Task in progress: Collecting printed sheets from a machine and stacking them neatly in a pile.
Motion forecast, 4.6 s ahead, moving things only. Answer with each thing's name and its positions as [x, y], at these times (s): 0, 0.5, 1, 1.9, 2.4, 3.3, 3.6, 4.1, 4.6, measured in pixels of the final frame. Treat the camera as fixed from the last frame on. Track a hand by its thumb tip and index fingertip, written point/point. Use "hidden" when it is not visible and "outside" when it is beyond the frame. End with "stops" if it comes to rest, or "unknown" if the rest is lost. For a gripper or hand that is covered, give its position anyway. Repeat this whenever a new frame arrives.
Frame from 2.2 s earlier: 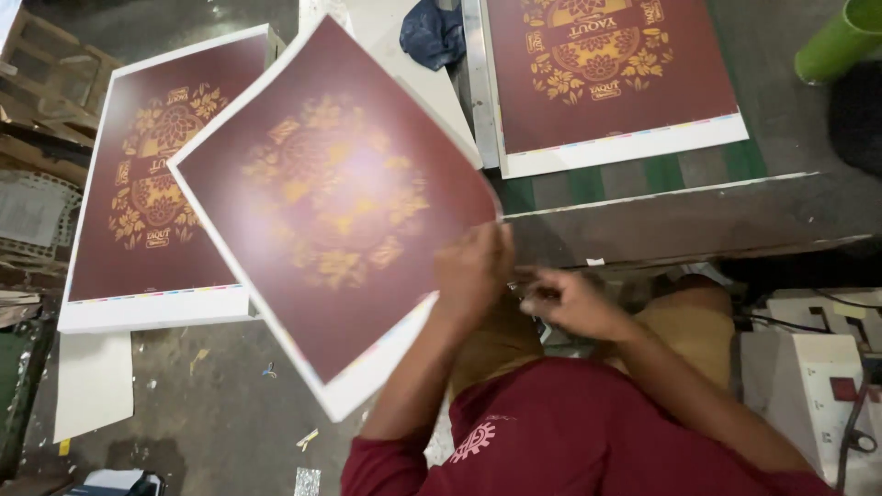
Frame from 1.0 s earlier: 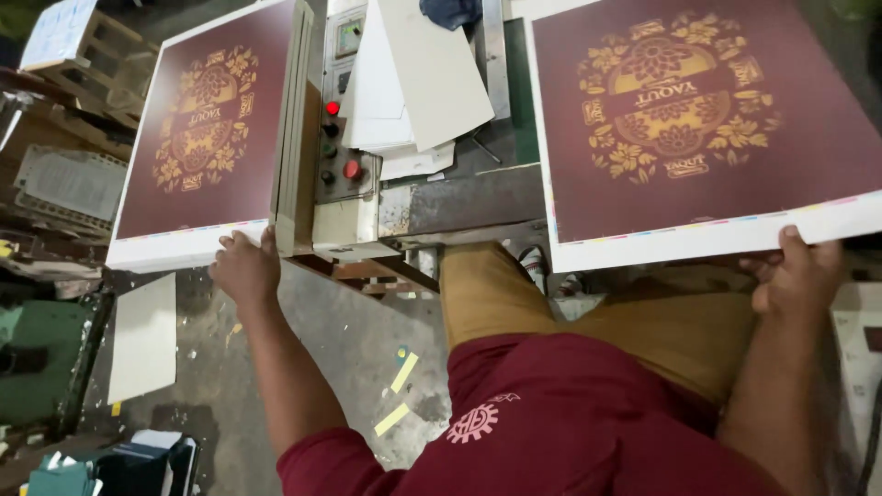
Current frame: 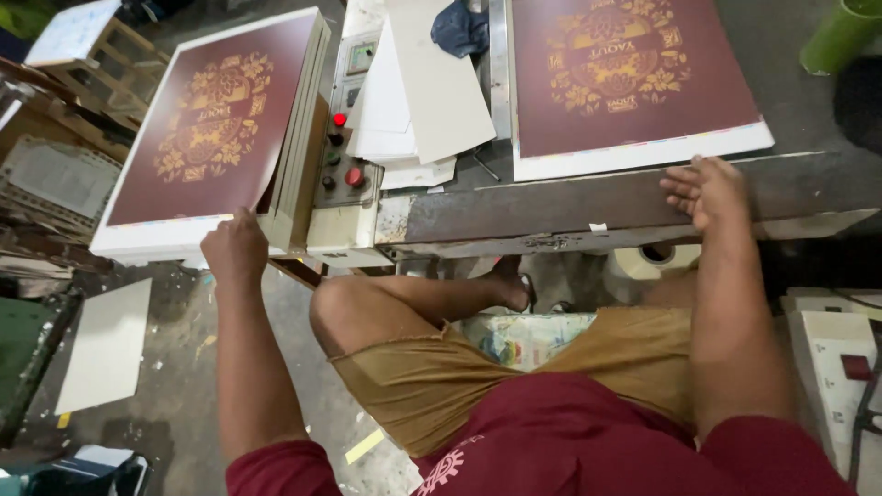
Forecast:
maroon and gold printed sheet: [214, 117] [215, 108] [233, 124] [644, 17] [624, 6] outside outside outside hidden
maroon and gold printed sheet: hidden hidden [163, 130] [163, 130] [249, 8] outside outside [603, 17] [632, 16]
left hand: [248, 216]/[245, 229] [245, 202]/[243, 220] [289, 155]/[286, 170] [298, 163]/[261, 157] [285, 166]/[268, 177] [490, 88]/[485, 97] [467, 108]/[458, 91] [287, 177]/[256, 176] [278, 114]/[275, 136]
right hand: [698, 157]/[693, 158] [533, 279]/[542, 282] [546, 295]/[548, 291] [709, 161]/[715, 154] [689, 124]/[693, 119] [500, 186]/[493, 169] [563, 167]/[559, 163] [729, 158]/[734, 145] [736, 175]/[746, 164]

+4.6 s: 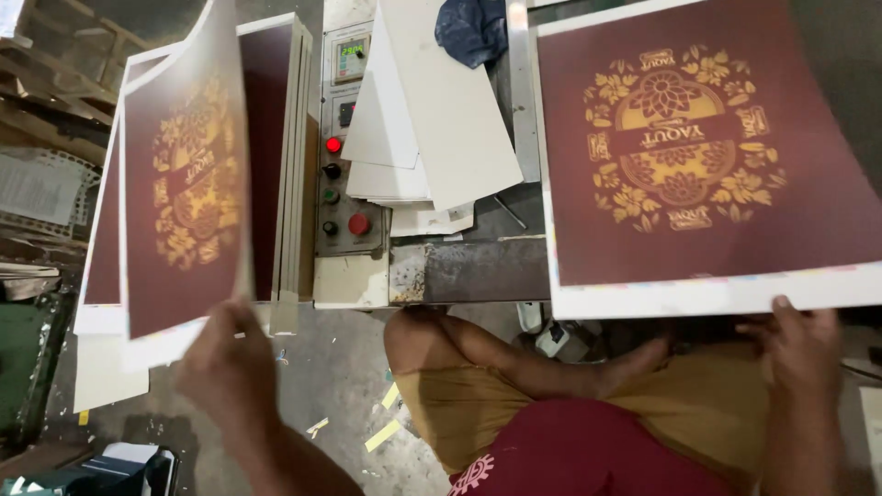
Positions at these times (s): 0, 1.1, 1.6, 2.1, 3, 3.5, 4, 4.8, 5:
maroon and gold printed sheet: [678, 138] outside outside hidden hidden hidden hidden hidden hidden
maroon and gold printed sheet: [190, 179] [407, 167] [557, 139] [672, 136] [669, 71] [669, 71] [669, 71] hidden hidden
maroon and gold printed sheet: [265, 158] [265, 158] [265, 158] [167, 177] [221, 216] [330, 240] [484, 177] [676, 162] [669, 148]
maroon and gold printed sheet: hidden hidden hidden hidden [53, 269] [53, 269] [53, 269] [174, 172] [173, 172]
left hand: [235, 303]/[237, 328] [579, 273]/[564, 269] [299, 283]/[284, 273] [255, 331]/[233, 338] [335, 304]/[331, 313] [523, 278]/[513, 284] [416, 279]/[402, 254] [239, 316]/[230, 326] [202, 307]/[203, 336]
right hand: [782, 298]/[793, 280] [541, 305]/[543, 303] [689, 265]/[694, 248] [802, 305]/[791, 300] [727, 227]/[738, 211] [521, 332]/[518, 279] [636, 273]/[634, 257] [798, 298]/[812, 280] [777, 269]/[794, 250]

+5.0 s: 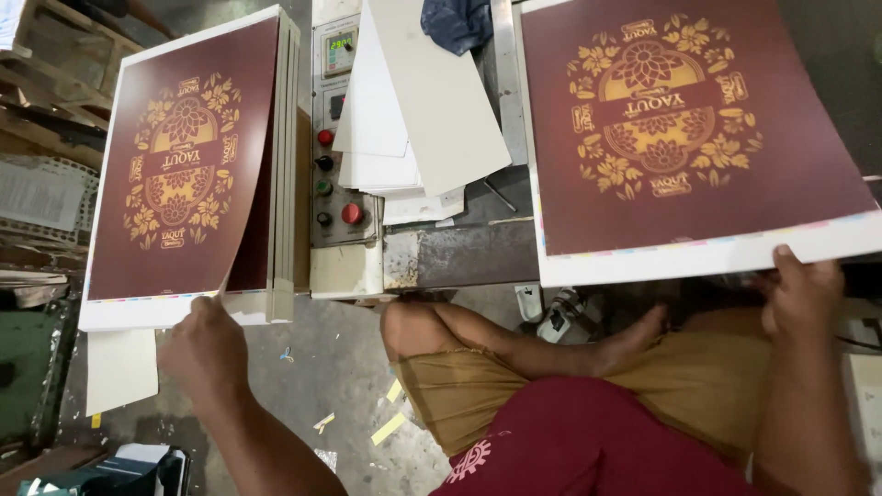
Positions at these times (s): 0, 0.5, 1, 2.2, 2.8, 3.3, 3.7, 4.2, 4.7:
maroon and gold printed sheet: [655, 110] [634, 35] [634, 35] hidden hidden hidden hidden hidden hidden
maroon and gold printed sheet: [179, 163] [152, 183] [276, 251] [661, 135] [641, 88] [629, 18] [629, 18] [629, 18] hidden
maroon and gold printed sheet: hidden [155, 173] [155, 173] [155, 173] [177, 168] [253, 185] [386, 189] [562, 135] [686, 136]
left hand: [211, 299]/[212, 327] [149, 317]/[152, 331] [501, 246]/[487, 261] [264, 312]/[232, 313] [200, 306]/[201, 332] [380, 273]/[374, 277] [569, 264]/[550, 274] [312, 263]/[301, 252] [258, 315]/[229, 318]
right hand: [780, 247]/[797, 228] [753, 232]/[770, 213] [524, 298]/[515, 270] [824, 292]/[828, 274] [751, 203]/[759, 190] [623, 244]/[616, 226] [539, 309]/[540, 279] [717, 251]/[723, 232] [849, 292]/[842, 283]

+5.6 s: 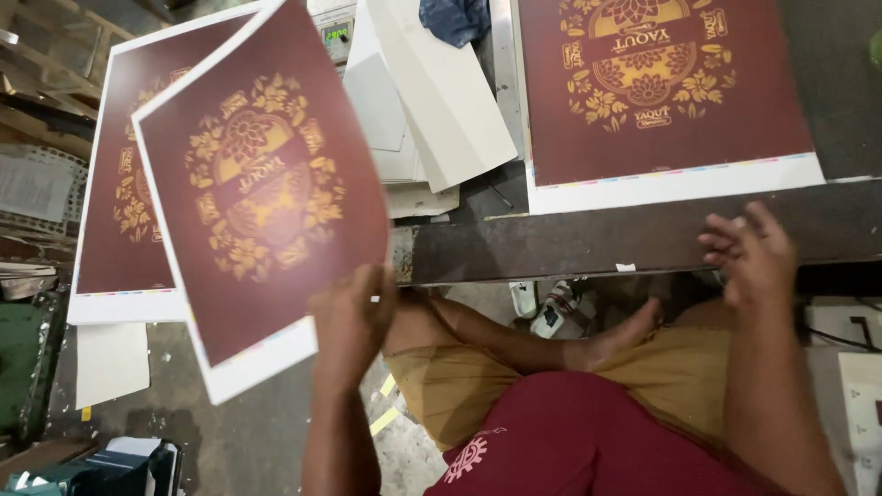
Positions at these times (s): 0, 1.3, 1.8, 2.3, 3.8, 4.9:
maroon and gold printed sheet: [262, 179] [629, 136] [699, 151] [649, 73] outside hidden
maroon and gold printed sheet: [127, 172] [127, 172] [196, 131] [213, 179] [612, 132] [653, 59]
maroon and gold printed sheet: hidden hidden hidden [104, 209] [104, 209] [233, 178]
left hand: [392, 270]/[378, 286] [267, 292]/[216, 292] [179, 289]/[178, 317] [332, 264]/[322, 289] [273, 264]/[247, 258] [339, 263]/[329, 284]
right hand: [740, 219]/[760, 204] [797, 256]/[814, 233] [856, 304]/[853, 287] [758, 192]/[766, 178] [783, 252]/[797, 232] [758, 179]/[759, 170]

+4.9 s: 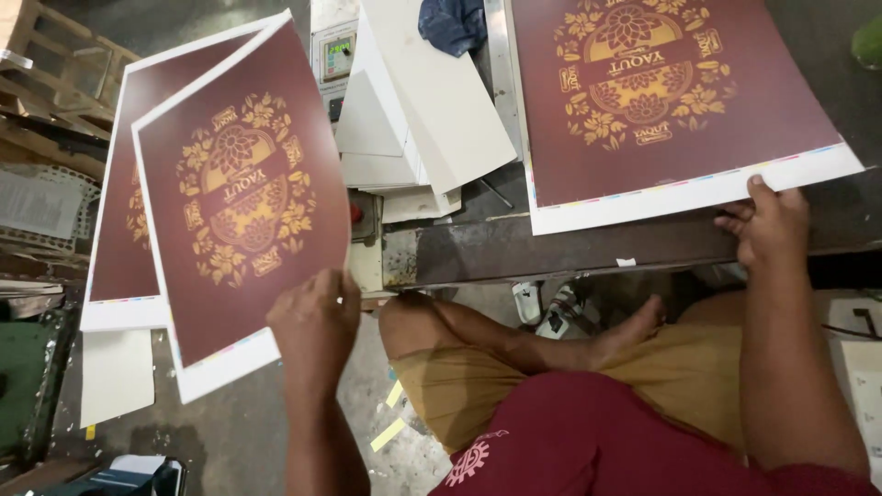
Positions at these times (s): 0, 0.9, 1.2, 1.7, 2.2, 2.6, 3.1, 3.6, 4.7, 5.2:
maroon and gold printed sheet: [644, 66] [627, 8] [627, 8] hidden hidden hidden hidden hidden hidden hidden
maroon and gold printed sheet: [244, 189] [435, 174] [555, 139] [705, 120] [668, 115] [634, 68] [620, 5] [620, 5] hidden hidden
maroon and gold printed sheet: [127, 193] [127, 193] [127, 193] [188, 158] [221, 178] [244, 192] [301, 187] [411, 172] [636, 118] [620, 41]
maroon and gold printed sheet: hidden hidden hidden hidden [160, 181] [160, 181] [160, 181] [160, 181] [191, 165] [168, 182]
left hand: [345, 271]/[336, 292] [544, 272]/[524, 243] [310, 264]/[296, 247] [264, 306]/[236, 308] [258, 284]/[256, 313] [336, 276]/[326, 298] [434, 279]/[430, 278] [562, 269]/[547, 248] [248, 308]/[238, 322] [193, 304]/[201, 329]
right hand: [753, 178]/[753, 170] [581, 271]/[577, 263] [705, 246]/[711, 229] [826, 272]/[812, 262] [772, 257]/[783, 241] [732, 174]/[733, 164] [629, 240]/[623, 225] [573, 264]/[567, 257] [772, 260]/[781, 245] [734, 211]/[737, 200]

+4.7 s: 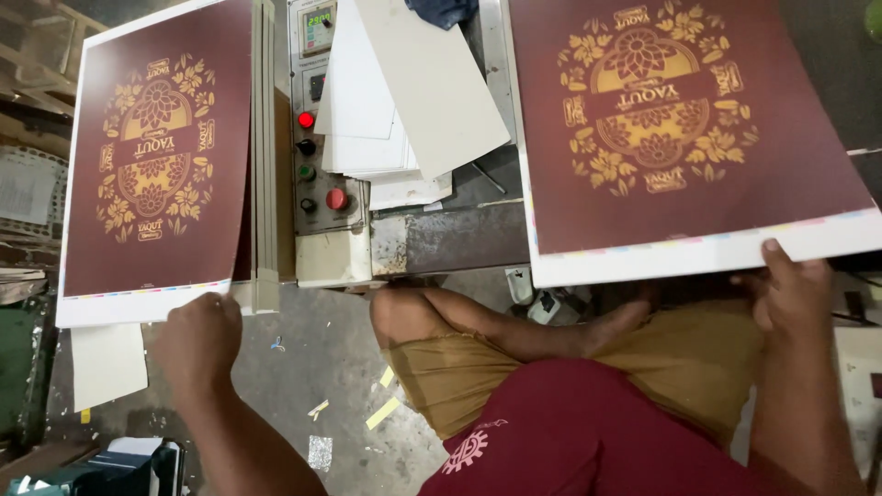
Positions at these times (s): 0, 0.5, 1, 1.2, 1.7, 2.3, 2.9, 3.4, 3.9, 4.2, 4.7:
maroon and gold printed sheet: [650, 102] [638, 10] [638, 10] [638, 10] hidden hidden hidden hidden hidden hidden hidden
maroon and gold printed sheet: [156, 147] [132, 167] [322, 208] [380, 171] [582, 105] [698, 104] [690, 28] [690, 28] [690, 28] hidden hidden
maroon and gold printed sheet: hidden [130, 153] [130, 153] [130, 153] [130, 153] [176, 147] [237, 209] [366, 161] [515, 108] [628, 99] [676, 110]
maroon and gold printed sheet: hidden hidden hidden hidden hidden [101, 187] [101, 187] [101, 187] [101, 187] [101, 187] [171, 130]
left hand: [230, 298]/[220, 313] [169, 298]/[179, 324] [533, 237]/[522, 246] [577, 258]/[552, 252] [251, 268]/[224, 269] [177, 284]/[174, 317] [348, 256]/[340, 277] [544, 234]/[536, 228] [362, 239]/[346, 216] [251, 277]/[199, 281] [201, 298]/[203, 307]
right hand: [770, 240]/[780, 225] [734, 190]/[736, 177] [514, 308]/[507, 273] [557, 258]/[557, 277] [752, 234]/[755, 218] [798, 275]/[796, 268] [752, 199]/[754, 188] [524, 308]/[515, 272] [647, 231]/[642, 223] [752, 241]/[752, 233] [781, 270]/[783, 262]

